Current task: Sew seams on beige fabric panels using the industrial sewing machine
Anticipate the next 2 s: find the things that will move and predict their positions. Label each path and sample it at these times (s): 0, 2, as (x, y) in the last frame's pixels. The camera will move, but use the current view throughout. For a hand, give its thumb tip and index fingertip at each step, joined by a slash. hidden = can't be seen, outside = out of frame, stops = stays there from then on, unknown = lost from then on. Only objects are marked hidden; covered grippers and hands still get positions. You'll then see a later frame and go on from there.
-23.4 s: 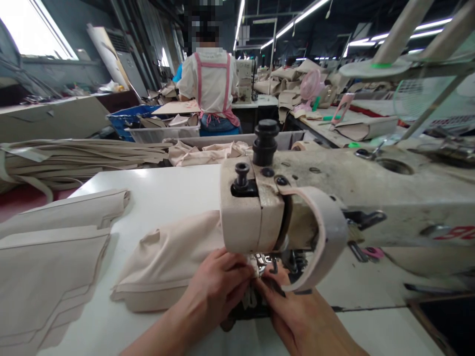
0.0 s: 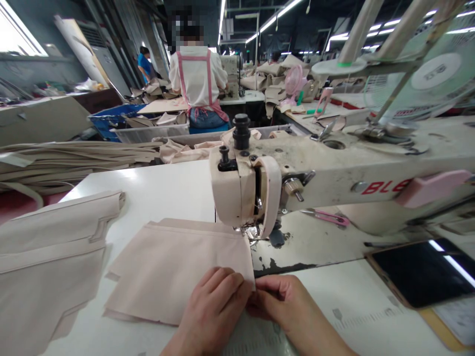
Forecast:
beige fabric panel: (180, 272) (188, 290)
left hand: (251, 294)/(254, 293) (225, 267)/(233, 254)

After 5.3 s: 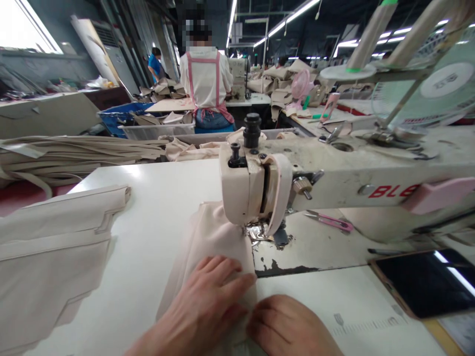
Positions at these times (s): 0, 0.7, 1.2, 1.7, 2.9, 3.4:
beige fabric panel: (210, 272) (206, 228) (207, 212) (189, 267) (187, 265) (188, 257)
left hand: (249, 307)/(255, 299) (230, 267)/(246, 265) unknown
right hand: (263, 324)/(248, 332) (260, 264)/(242, 260) (264, 273)/(248, 251) (250, 284)/(239, 283) (260, 267)/(242, 244) (257, 267)/(245, 265)

